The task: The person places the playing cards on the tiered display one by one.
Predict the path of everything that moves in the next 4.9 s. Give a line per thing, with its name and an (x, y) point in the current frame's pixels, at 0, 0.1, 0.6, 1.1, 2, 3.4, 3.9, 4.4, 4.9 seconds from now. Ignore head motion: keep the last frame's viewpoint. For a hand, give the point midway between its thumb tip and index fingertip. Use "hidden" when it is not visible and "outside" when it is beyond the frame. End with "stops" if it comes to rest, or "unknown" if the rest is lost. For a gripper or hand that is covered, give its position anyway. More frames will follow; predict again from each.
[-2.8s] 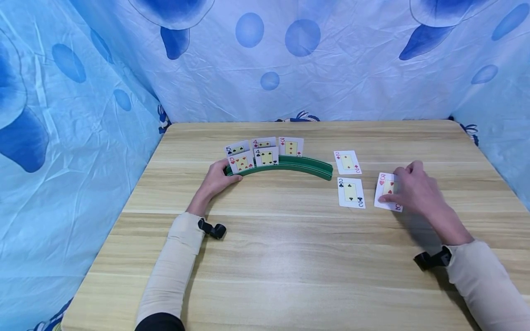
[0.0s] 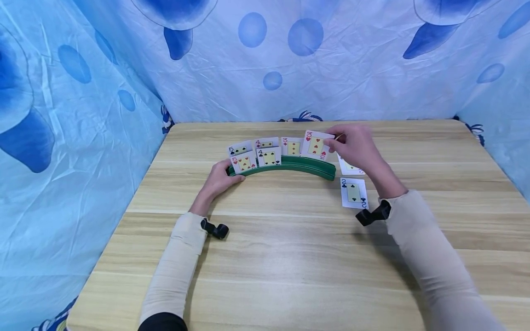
three of hearts playing card: (317, 145) (314, 146) (304, 150) (299, 151) (295, 158) stops
right hand: (322, 138) (319, 138) (305, 141) (301, 141) (296, 148) (340, 138) (345, 148) (343, 158) (343, 163)

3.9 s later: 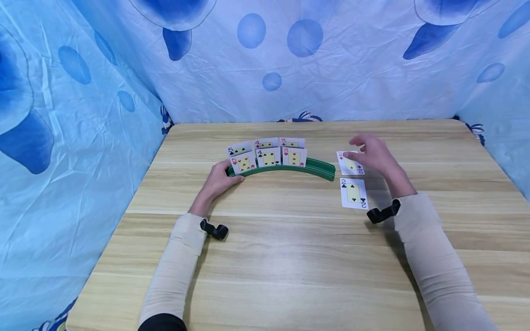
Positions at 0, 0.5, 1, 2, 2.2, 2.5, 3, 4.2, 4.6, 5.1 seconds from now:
two of diamonds playing card: (350, 163) (350, 163) (350, 163) (349, 163) (350, 163) (351, 163) (352, 162) (357, 159) (356, 156) (345, 143)
right hand: (344, 148) (343, 158) (342, 163) (341, 162) (342, 161) (343, 158) (343, 159) (361, 151) (359, 148) (349, 134)

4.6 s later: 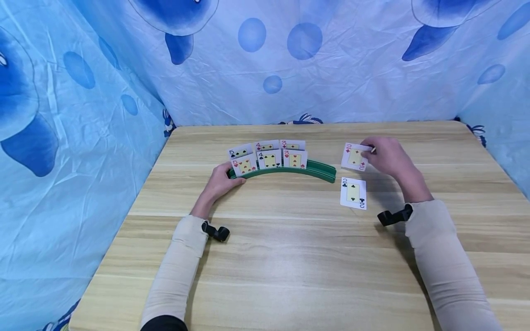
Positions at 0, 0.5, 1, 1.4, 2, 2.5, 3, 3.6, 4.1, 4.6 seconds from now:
two of diamonds playing card: (356, 157) (345, 144) (330, 145) (323, 148) (321, 152) stops
right hand: (359, 149) (349, 135) (335, 136) (328, 141) (324, 145) (324, 149) (338, 152) (348, 169) (348, 180) (350, 184)

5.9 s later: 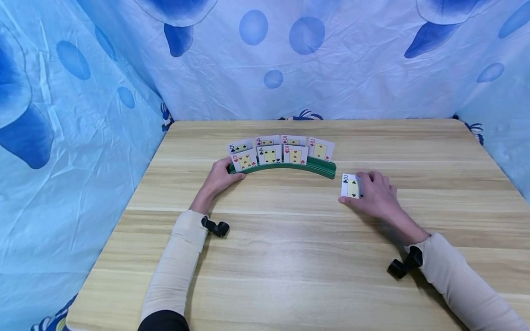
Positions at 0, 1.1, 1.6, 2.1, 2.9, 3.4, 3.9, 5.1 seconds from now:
two of clubs playing card: (354, 188) (355, 191) (357, 193) (358, 193) (359, 172) (347, 155) (332, 151) hidden
right hand: (347, 186) (347, 190) (351, 189) (358, 186) (367, 167) (356, 148) (341, 145) unknown

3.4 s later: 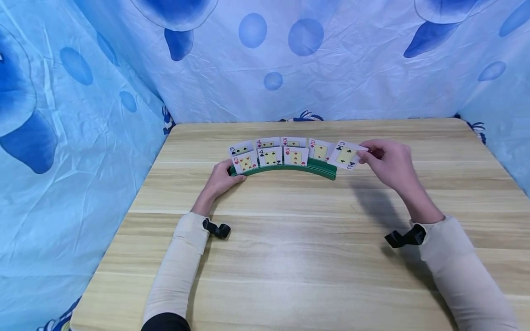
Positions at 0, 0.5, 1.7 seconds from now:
two of clubs playing card: (347, 155) (332, 152) hidden
right hand: (356, 149) (341, 146) unknown

